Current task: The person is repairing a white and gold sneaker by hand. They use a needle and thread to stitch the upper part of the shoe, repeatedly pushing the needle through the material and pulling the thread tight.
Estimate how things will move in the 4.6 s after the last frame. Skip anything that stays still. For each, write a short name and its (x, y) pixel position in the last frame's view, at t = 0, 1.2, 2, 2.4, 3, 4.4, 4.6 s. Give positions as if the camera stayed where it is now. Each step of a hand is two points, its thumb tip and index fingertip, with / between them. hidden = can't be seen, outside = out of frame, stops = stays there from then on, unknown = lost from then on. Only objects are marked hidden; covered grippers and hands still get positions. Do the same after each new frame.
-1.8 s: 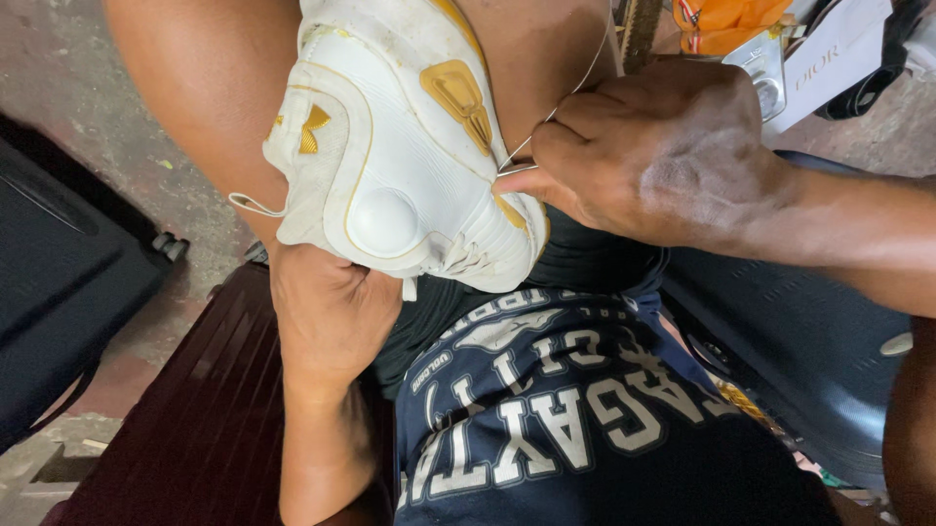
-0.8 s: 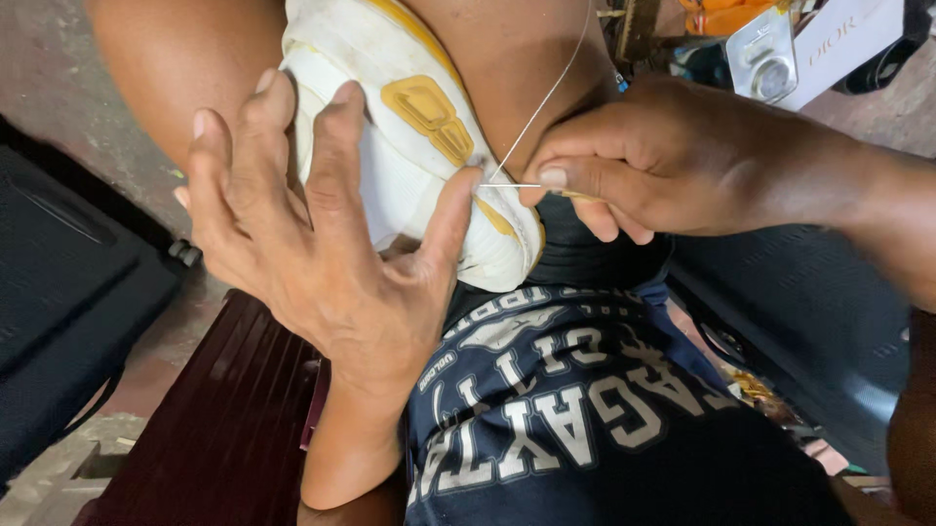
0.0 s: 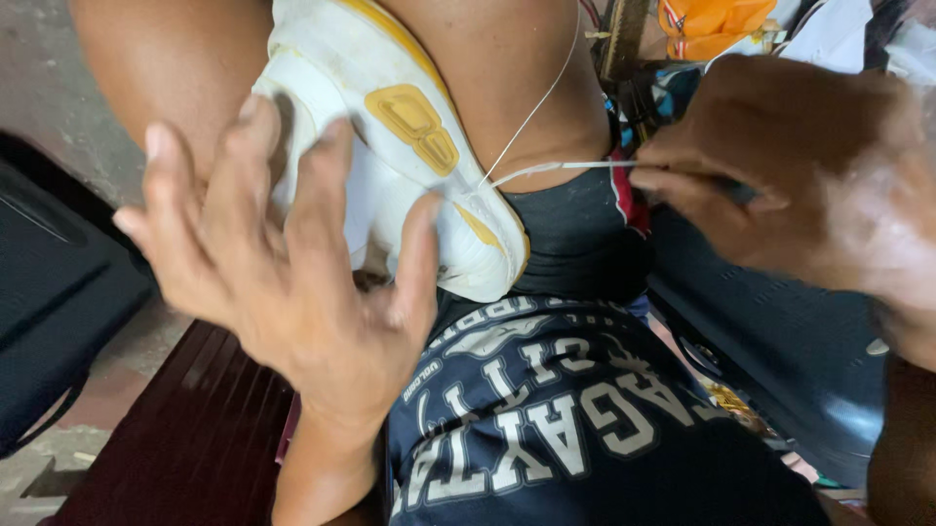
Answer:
white and gold sneaker: (388, 158) (366, 144) (319, 183) (354, 175) (335, 190) (431, 159) (448, 153)
stitching awl with wooden handle: (636, 164) hidden (642, 201) (557, 215) hidden (562, 207) (566, 194)
white thread: (526, 124) (532, 115) (535, 228) (507, 261) (505, 131) (322, 257) (303, 260)
left hand: (435, 213)/(344, 157) (508, 222)/(487, 217) (510, 249)/(484, 171) (559, 271)/(431, 178) (557, 298)/(406, 159) (333, 270)/(284, 269) (306, 242)/(266, 254)
right hand: (638, 183)/(651, 160) (617, 232)/(611, 192) (585, 239)/(600, 210) (503, 229)/(511, 206) outside (493, 241)/(524, 166) (495, 238)/(532, 154)

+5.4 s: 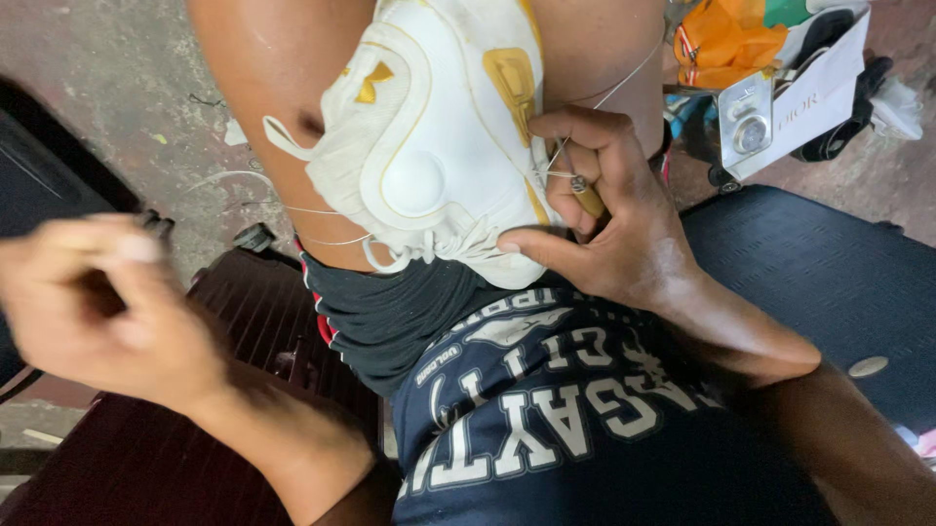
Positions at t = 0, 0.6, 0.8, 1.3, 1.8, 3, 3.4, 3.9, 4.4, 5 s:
white and gold sneaker: (446, 143) (445, 138) (443, 142) (438, 145) (464, 133) (428, 150) (445, 142) (449, 140) (450, 136) (443, 135)
stitching awl with wooden handle: (579, 186) (608, 178) (583, 183) (674, 155) (688, 135) (742, 98) (559, 191) (551, 184) (539, 178) (522, 171)
white thread: (314, 226) (564, 151) (623, 105) (573, 180) (642, 74) (559, 121) (572, 108) stops
left hand: (180, 220)/(179, 242) (411, 217)/(372, 169) (398, 220)/(373, 174) (291, 250)/(319, 271) (370, 217)/(382, 200) (460, 255)/(430, 210) (473, 208)/(446, 151) (474, 205)/(452, 160) stops
right hand: (507, 242)/(545, 125) (547, 243)/(578, 122) (546, 225)/(569, 171) (623, 174)/(639, 178) (672, 142)/(649, 158) (758, 72)/(706, 68) (589, 200)/(572, 175) (578, 199)/(564, 171) (576, 210)/(549, 165) (580, 218)/(546, 168)

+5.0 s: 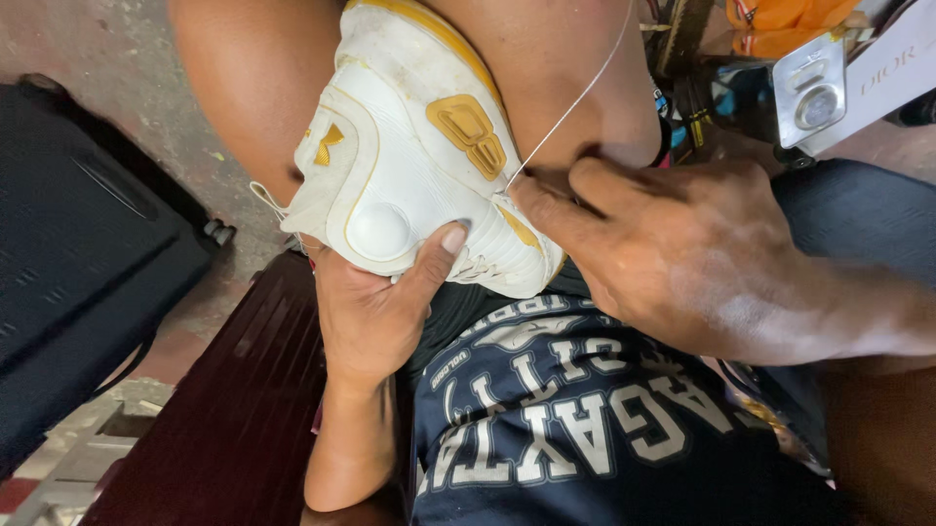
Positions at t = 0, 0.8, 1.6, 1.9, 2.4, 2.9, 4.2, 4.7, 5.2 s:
white and gold sneaker: (421, 164) (485, 168) (463, 154) (443, 163) (427, 166) (429, 170) (406, 172) (424, 158) (430, 159)
stitching awl with wooden handle: (507, 193) (582, 184) (552, 157) (540, 175) (516, 191) hidden (622, 196) (576, 201) (557, 178)
white thread: (570, 110) (334, 270) (390, 261) (591, 92) (571, 101) (578, 100) (554, 122) (562, 117) (588, 117)
left hand: (460, 232)/(434, 190) (231, 272)/(210, 250) (292, 270)/(327, 275) (372, 244)/(379, 233) (430, 233)/(418, 187) (434, 232)/(421, 188) (524, 250)/(522, 225) (544, 216)/(535, 198) (496, 271)/(479, 237)
right hand: (571, 239)/(531, 190) (553, 179)/(574, 164) (566, 164)/(566, 154) (555, 197)/(553, 174) (543, 210)/(542, 193) (541, 209)/(557, 190) (591, 214)/(674, 195) (585, 219)/(662, 191) (551, 200)/(565, 156)

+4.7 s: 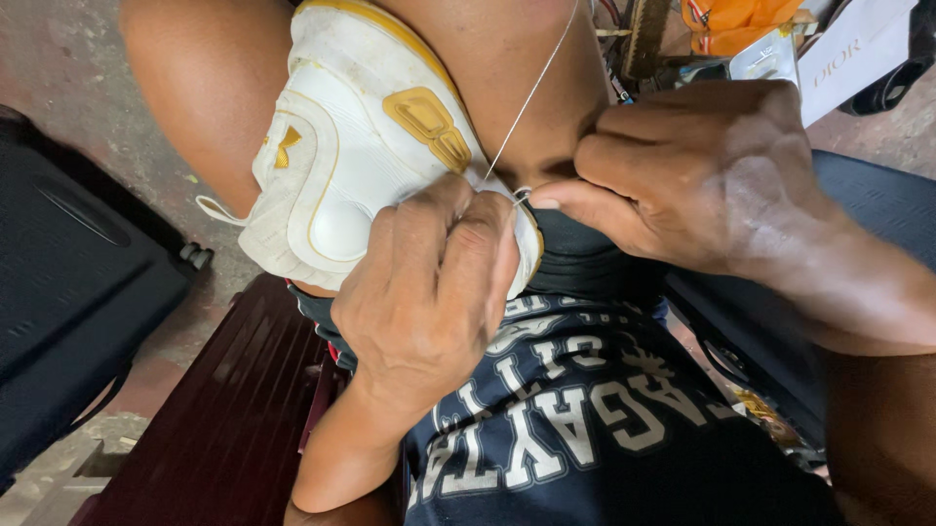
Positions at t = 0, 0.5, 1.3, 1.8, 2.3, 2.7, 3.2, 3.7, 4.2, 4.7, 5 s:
white and gold sneaker: (377, 161) (382, 161) (360, 174) (355, 173) (403, 178) (405, 171) (398, 176) (382, 168) (410, 173) (397, 172) (393, 179)
stitching awl with wooden handle: (535, 194) (514, 174) (536, 206) (548, 224) (546, 227) (534, 209) (532, 207) (537, 184) (526, 187) (544, 174) (545, 166)
white thread: (519, 117) (543, 113) (561, 127) (510, 145) (518, 196) (319, 271) (311, 271) (568, 79) (312, 260) (502, 194) (524, 184)
left hand: (501, 209)/(488, 191) (457, 265)/(436, 233) (539, 258)/(435, 145) (525, 259)/(430, 150) (352, 295)/(287, 232) (290, 298)/(255, 337) (264, 274)/(255, 274) (325, 251)/(306, 255) (209, 271)/(190, 260) (266, 250)/(260, 259) (218, 268)/(229, 269)
right hand: (545, 211)/(615, 179) (511, 195)/(518, 151) (641, 99)/(641, 94) (566, 180)/(547, 163) (496, 257)/(507, 161) (467, 241)/(490, 159) (492, 254)/(499, 119) (492, 239)/(494, 141) (522, 201)/(524, 175) (528, 196)/(535, 180) (551, 168)/(575, 172)

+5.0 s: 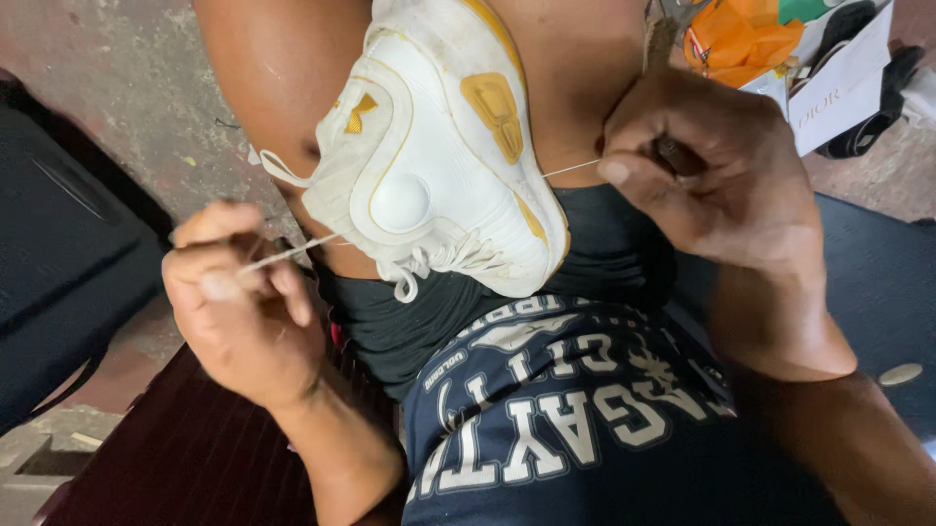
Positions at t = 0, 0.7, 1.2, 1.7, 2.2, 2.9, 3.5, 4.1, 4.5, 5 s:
white and gold sneaker: (439, 153) (420, 162) (437, 148) (441, 148) (446, 151) (447, 147) (440, 144) (479, 113) (507, 122) (470, 144)
stitching awl with wooden handle: (590, 154) (604, 130) (617, 108) (568, 147) (529, 178) (524, 171) (539, 101) (546, 67) (579, 108) (549, 157)
white thread: (570, 168) (567, 51) (544, 19) (585, 83) (585, 83) (585, 83) (585, 83) (289, 219) (360, 261) (617, 66)
left hand: (252, 228)/(260, 232) (390, 228)/(367, 206) (330, 245)/(330, 230) (456, 220)/(439, 186) (463, 209)/(444, 156) (472, 212)/(456, 171) (464, 203)/(454, 170) (377, 250)/(322, 177) (325, 267)/(347, 259) (409, 208)/(405, 215)
right hand: (599, 154)/(621, 160) (445, 210)/(487, 202) (613, 101)/(595, 114) (612, 160)/(599, 139) (567, 192)/(547, 166) (575, 206)/(539, 164) (533, 168)/(559, 159) (546, 73)/(555, 89) (561, 120)/(562, 117) (553, 176)/(555, 153)

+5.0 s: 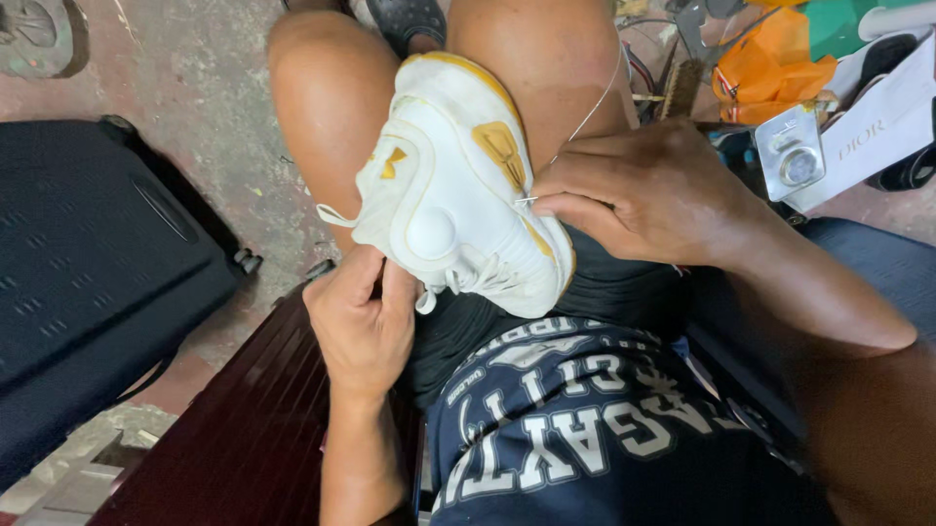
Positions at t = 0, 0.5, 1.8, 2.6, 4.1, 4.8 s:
white and gold sneaker: (461, 190) (442, 200) (439, 191) (439, 175) (467, 153) (437, 173)
stitching awl with wooden handle: (531, 199) (507, 208) (601, 151) (596, 197) hidden hidden
white thread: (588, 117) (559, 130) (549, 169) (552, 140) (632, 89) (556, 132)
left hand: (409, 248)/(407, 254) (434, 242)/(424, 212) (370, 276)/(366, 261) (526, 223)/(512, 205) (554, 269)/(552, 174) (560, 273)/(432, 142)
right hand: (536, 215)/(537, 195) (516, 228)/(527, 204) (577, 170)/(659, 155) (594, 203)/(665, 182) (620, 248)/(627, 234) (645, 72)/(659, 75)

